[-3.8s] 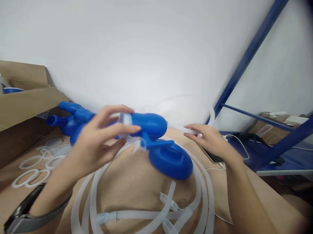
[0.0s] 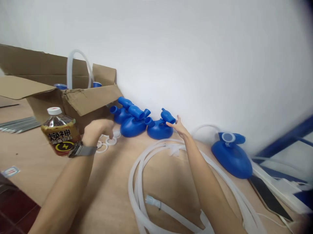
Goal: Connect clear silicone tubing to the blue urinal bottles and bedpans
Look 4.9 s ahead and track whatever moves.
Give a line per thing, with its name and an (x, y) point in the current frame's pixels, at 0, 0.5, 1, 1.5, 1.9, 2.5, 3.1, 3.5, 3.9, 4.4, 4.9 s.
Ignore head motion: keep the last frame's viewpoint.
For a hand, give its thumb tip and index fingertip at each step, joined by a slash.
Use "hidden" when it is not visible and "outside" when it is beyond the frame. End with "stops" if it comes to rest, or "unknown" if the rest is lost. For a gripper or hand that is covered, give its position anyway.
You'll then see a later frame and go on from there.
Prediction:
blue urinal bottle: (159, 129) (158, 131) (159, 130) (159, 137) (160, 139) (163, 142) (168, 141) (164, 145) (162, 141) (159, 137) (159, 137)
blue funnel attachment with clip: (168, 116) (167, 118) (167, 118) (170, 124) hidden hidden hidden (172, 127) (170, 126) (168, 124) (167, 124)
small white sealing ring: hidden hidden (131, 124) (146, 127) (145, 125) hidden hidden hidden hidden (145, 120) (145, 121)
right hand: (164, 123)/(178, 112) (160, 132)/(167, 123) (166, 130)/(171, 122) (163, 135)/(165, 125) unknown

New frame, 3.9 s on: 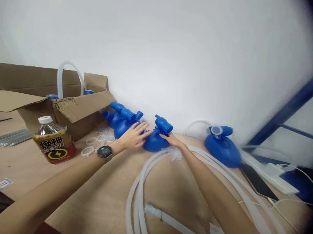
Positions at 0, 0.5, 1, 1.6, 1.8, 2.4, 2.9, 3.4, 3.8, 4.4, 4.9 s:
blue urinal bottle: (154, 139) (152, 136) (152, 136) (153, 136) (153, 136) (166, 143) (164, 144) stops
white silicone rim ring: hidden hidden hidden hidden (126, 138) (157, 130) (158, 129) (158, 127) (159, 128) (159, 129) (155, 127)
left hand: (145, 141)/(153, 131) (104, 152)/(107, 148) (106, 149)/(106, 149) (114, 141)/(112, 144) (128, 137)/(125, 141) (160, 132)/(158, 123) (159, 131)/(160, 123) (156, 136)/(165, 133) (154, 133)/(163, 128) (154, 133)/(163, 128) (159, 132)/(157, 120)

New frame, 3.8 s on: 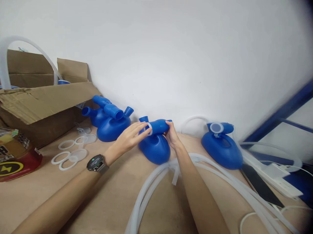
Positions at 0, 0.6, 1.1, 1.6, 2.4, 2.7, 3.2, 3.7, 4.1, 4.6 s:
blue urinal bottle: (155, 148) (155, 150) (153, 149) (153, 147) (161, 143) (162, 142) (161, 145) (161, 145) (161, 145) (160, 143)
blue funnel attachment with clip: (158, 127) (159, 128) (155, 126) (141, 130) (130, 146) stops
small white sealing ring: hidden hidden hidden (138, 118) (143, 122) stops
white silicone rim ring: (149, 129) (149, 129) (145, 127) (130, 126) (122, 135) (120, 138) stops
clear silicone tube with cap connector: (173, 164) (173, 164) (173, 164) (173, 164) (173, 164) (173, 164) (175, 173) (195, 118) (137, 124) (122, 112)
left hand: (144, 134)/(153, 129) (143, 135)/(153, 129) (149, 133)/(147, 118) (139, 129)/(136, 124) (131, 136)/(125, 136) (154, 175)/(162, 166) (154, 186)/(166, 175) (158, 174)/(168, 155) (143, 123)/(149, 103) (128, 105)/(134, 105)
right hand: (166, 120)/(158, 122) (165, 121)/(158, 123) (163, 120)/(157, 120) (156, 141)/(151, 127) (163, 135)/(160, 128) (161, 135)/(161, 130) (176, 175)/(175, 161) (192, 120)/(188, 111) (149, 122)/(139, 118) (158, 137)/(161, 126)

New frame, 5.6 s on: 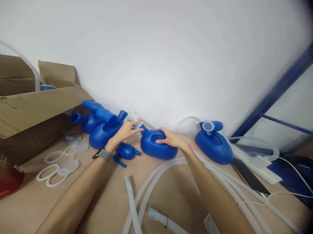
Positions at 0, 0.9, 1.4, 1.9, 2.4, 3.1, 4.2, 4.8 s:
blue urinal bottle: (158, 144) (161, 148) (161, 150) (162, 150) (163, 150) (162, 150) (162, 146) (161, 147)
clear silicone tube with cap connector: (137, 123) (134, 130) (132, 131) (132, 134) (134, 133) (132, 130) (132, 123) (131, 123)
left hand: (145, 129)/(143, 120) (143, 145)/(147, 134) (141, 152)/(149, 137) (137, 151)/(143, 146) (146, 148)/(147, 140) (145, 132)/(143, 134) (154, 129)/(151, 131) (153, 131)/(151, 133)
right hand: (156, 141)/(155, 132) (160, 139)/(162, 139) (160, 141)/(163, 141) (160, 142)/(163, 142) (160, 142)/(164, 142) (159, 140)/(160, 142) (163, 137)/(162, 135) (162, 135)/(162, 136)

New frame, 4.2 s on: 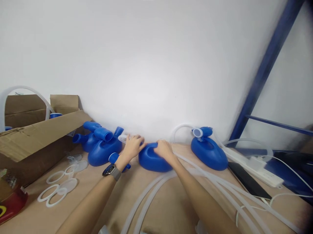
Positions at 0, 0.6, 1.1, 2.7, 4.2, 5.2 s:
blue urinal bottle: (156, 157) (155, 158) (156, 158) (156, 153) (148, 150) (148, 150)
blue funnel attachment with clip: (116, 159) (116, 159) (116, 159) (119, 164) (124, 159) (120, 162)
coiled bunch of clear silicone tubes: (171, 211) (171, 211) (171, 211) (171, 211) outside outside
left hand: (145, 141)/(144, 144) (145, 143)/(144, 145) (144, 143)/(144, 145) (112, 164)/(117, 154) (126, 162)/(123, 156) (127, 160)/(133, 141)
right hand: (156, 148)/(156, 146) (156, 146)/(156, 147) (155, 146)/(156, 148) (157, 144)/(158, 144) outside (212, 207)/(224, 196)

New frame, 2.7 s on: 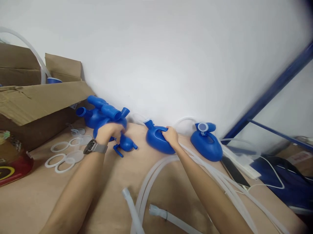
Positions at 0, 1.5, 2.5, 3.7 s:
clear silicone tube with cap connector: (137, 119) (137, 119) (137, 119) (225, 154)
coiled bunch of clear silicone tubes: (176, 201) (189, 210) (179, 212) hidden
left hand: (119, 143)/(124, 134) (133, 143)/(128, 137) (140, 141)/(144, 124) unknown
right hand: (163, 131)/(163, 131) outside (208, 188)/(217, 181) (226, 129)/(227, 127)

